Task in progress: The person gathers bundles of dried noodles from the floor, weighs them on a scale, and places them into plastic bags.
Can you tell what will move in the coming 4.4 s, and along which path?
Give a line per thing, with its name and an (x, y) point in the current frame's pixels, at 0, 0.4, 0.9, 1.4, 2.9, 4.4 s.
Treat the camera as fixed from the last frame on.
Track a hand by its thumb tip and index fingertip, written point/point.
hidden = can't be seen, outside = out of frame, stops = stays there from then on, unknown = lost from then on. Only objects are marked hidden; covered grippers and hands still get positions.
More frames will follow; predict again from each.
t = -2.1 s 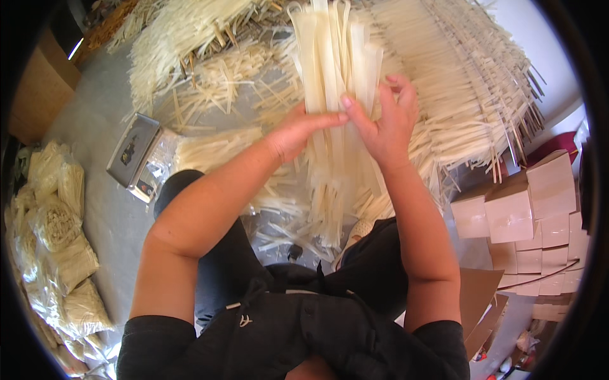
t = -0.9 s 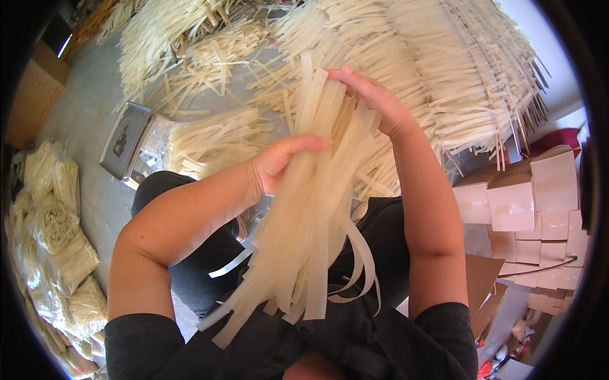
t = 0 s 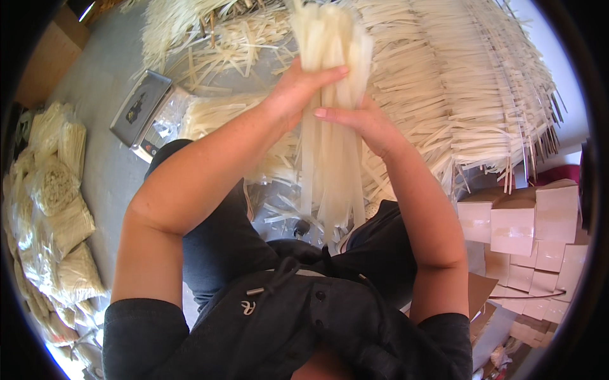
large bundle of flat dried noodles: (333, 104) (335, 112) (360, 179) (347, 121) (254, 143) hidden
clear plastic bag of noodles: (217, 120) (217, 120) (217, 120) (217, 120) (215, 109) (239, 125)
left hand: (346, 70)/(337, 63) (358, 89)/(349, 80) (390, 147)/(394, 154) (355, 73)/(359, 81) (241, 109)/(240, 114) (231, 122)/(232, 121)
right hand: (321, 111)/(320, 90) (313, 119)/(333, 90) (437, 42)/(396, 41) (351, 91)/(346, 78) (278, 144)/(260, 122) (355, 171)/(380, 162)

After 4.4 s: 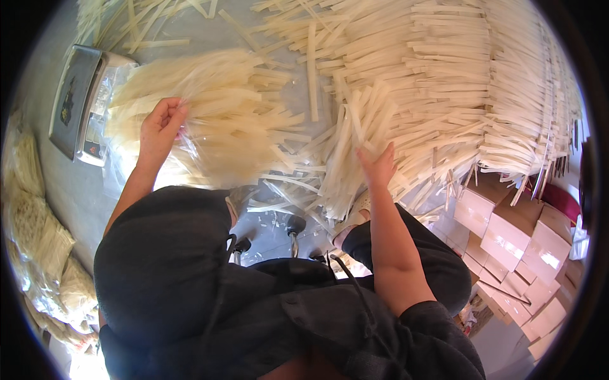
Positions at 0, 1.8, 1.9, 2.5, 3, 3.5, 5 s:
smaller bundle of flat dried noodles: (356, 147) (236, 111) (235, 112) (218, 90) (220, 90) (215, 88) hidden
clear plastic bag of noodles: (195, 119) (137, 136) (134, 137) (107, 154) (101, 152) (111, 144) (160, 125)
left hand: (184, 110)/(185, 105) (161, 91)/(165, 91) (164, 92)/(168, 91) (173, 101)/(178, 97) (175, 123)/(178, 99) (190, 119)/(199, 100) (94, 114)/(109, 102)
right hand: (361, 151)/(393, 143) (305, 139)/(280, 90) (306, 139)/(279, 93) (273, 73)/(246, 59) (281, 81)/(258, 58) (276, 86)/(261, 67) (273, 54)/(278, 46)

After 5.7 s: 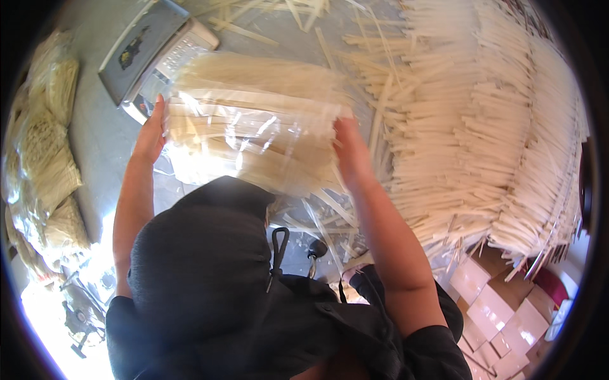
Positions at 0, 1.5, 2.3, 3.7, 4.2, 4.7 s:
left hand: (158, 98)/(170, 105) (170, 130)/(182, 132) (169, 123)/(181, 126) (171, 131)/(186, 135) (178, 136)/(182, 132) (173, 126)/(173, 125)
right hand: (344, 122)/(343, 110) (347, 201)/(359, 178) (343, 197)/(345, 188) (320, 184)/(314, 174) (322, 187)/(322, 184) (317, 182)/(320, 174)

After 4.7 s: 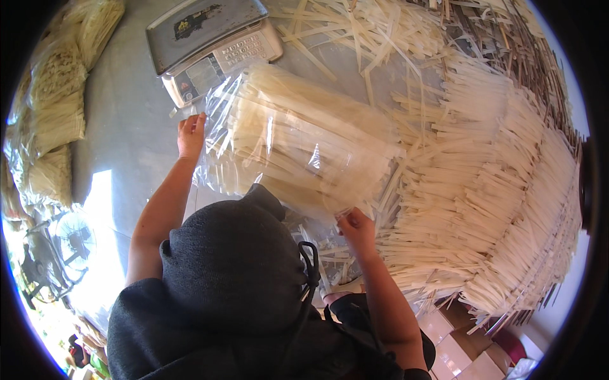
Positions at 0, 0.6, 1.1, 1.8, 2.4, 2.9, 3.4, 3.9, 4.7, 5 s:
clear plastic bag of noodles: (300, 141) (291, 143) (318, 186) (255, 24) (212, 42) (203, 19) stops
left hand: (205, 118)/(204, 117) (224, 142)/(233, 144) (269, 146)/(279, 152) (160, 18)/(179, 19) (114, 98)/(123, 101) (227, 141)/(232, 147) (332, 157)/(332, 156) (334, 160)/(332, 157) (335, 107)/(333, 107) (335, 109)/(332, 107)
right hand: (337, 218)/(340, 211) (366, 177)/(360, 181) (403, 244)/(396, 248) unknown

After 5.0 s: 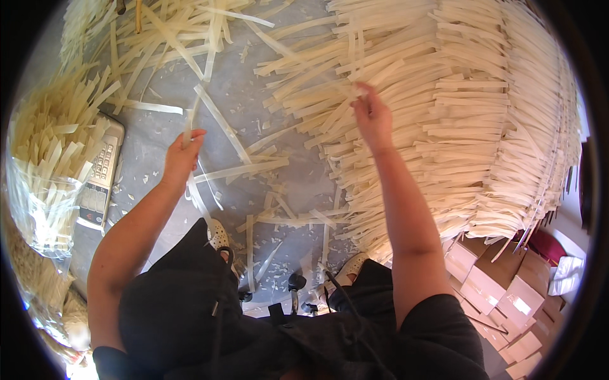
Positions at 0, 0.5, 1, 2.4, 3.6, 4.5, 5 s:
small handful of dried noodle strips: (188, 144) (220, 172) (189, 128) (188, 193) (186, 226) (210, 213) (219, 206)
left hand: (204, 141)/(204, 136) (226, 181)/(226, 172) (204, 128)/(193, 123) (199, 173)/(200, 166) (183, 201)/(186, 193) (224, 197)/(224, 183) (209, 216)/(246, 181)
right hand: (356, 103)/(358, 88) (349, 100)/(347, 92) (277, 158)/(276, 158) (288, 164)/(290, 161) (318, 202)/(320, 195) (327, 213)/(333, 205) (224, 209)/(229, 180)

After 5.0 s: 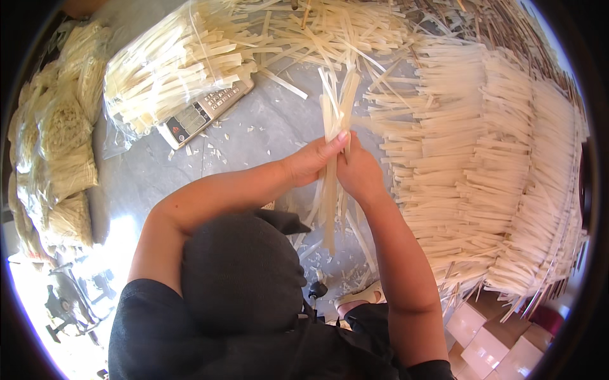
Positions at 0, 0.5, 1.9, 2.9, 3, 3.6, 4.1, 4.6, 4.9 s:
clear plastic bag of noodles: (173, 68) (173, 68) (180, 71) (174, 82) (174, 82) (174, 82) (172, 88) (177, 87) (177, 87)
small handful of dried noodle strips: (335, 144) (312, 138) (226, 29) (209, 44) (207, 45) hidden hidden hidden hidden
left hand: (344, 130)/(357, 138) (330, 143)/(336, 140) (165, 51)/(173, 49) (162, 56)/(154, 46) (160, 56)/(153, 47) (174, 59)/(176, 48) (200, 69)/(201, 59) (252, 185)/(257, 165) (241, 155)/(244, 147)
right hand: (338, 147)/(343, 136) (375, 53)/(383, 45) (242, 56)/(243, 35) (260, 31)/(235, 21) (260, 33)/(234, 24) (206, 56)/(195, 36) (205, 42)/(226, 30) (314, 203)/(314, 179) (313, 219)/(312, 206)

